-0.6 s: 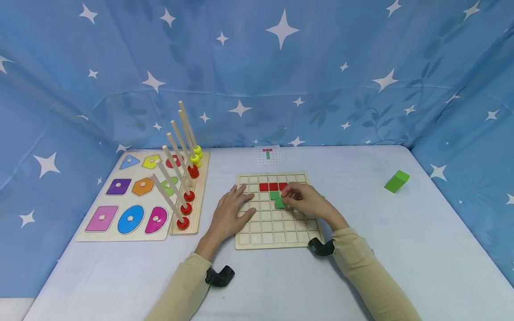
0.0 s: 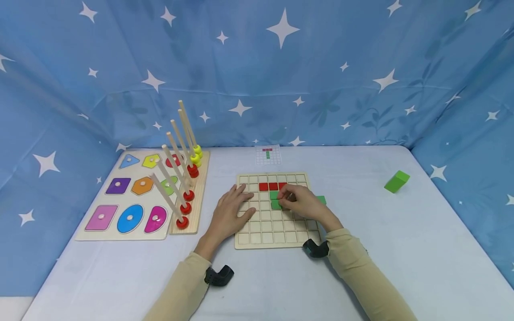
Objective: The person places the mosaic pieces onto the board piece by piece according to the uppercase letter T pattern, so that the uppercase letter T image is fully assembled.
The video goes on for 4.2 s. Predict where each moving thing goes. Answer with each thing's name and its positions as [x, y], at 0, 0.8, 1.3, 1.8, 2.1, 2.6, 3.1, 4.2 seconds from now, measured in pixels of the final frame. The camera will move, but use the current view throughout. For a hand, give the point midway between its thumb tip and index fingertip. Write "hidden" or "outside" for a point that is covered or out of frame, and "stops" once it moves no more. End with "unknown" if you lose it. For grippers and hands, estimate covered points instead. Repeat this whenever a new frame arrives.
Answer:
green square mosaic tile: [321, 200] [321, 200] [321, 200] [321, 200] [321, 202] [319, 198] [314, 192] [303, 197]
right hand: [282, 202] [285, 200] [299, 193] [313, 192] [319, 196] [325, 197] [319, 190] [309, 195]

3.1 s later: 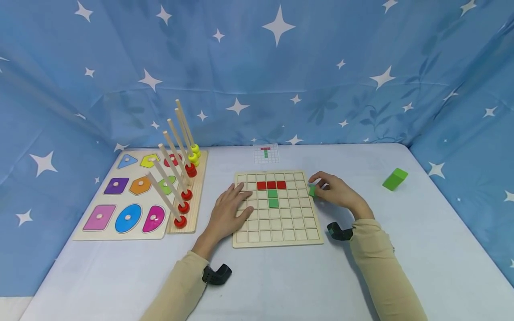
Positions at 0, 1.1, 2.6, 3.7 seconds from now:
green square mosaic tile: [312, 190] [301, 195] [284, 204] [275, 213]
right hand: [317, 188] [307, 193] [291, 201] [281, 209]

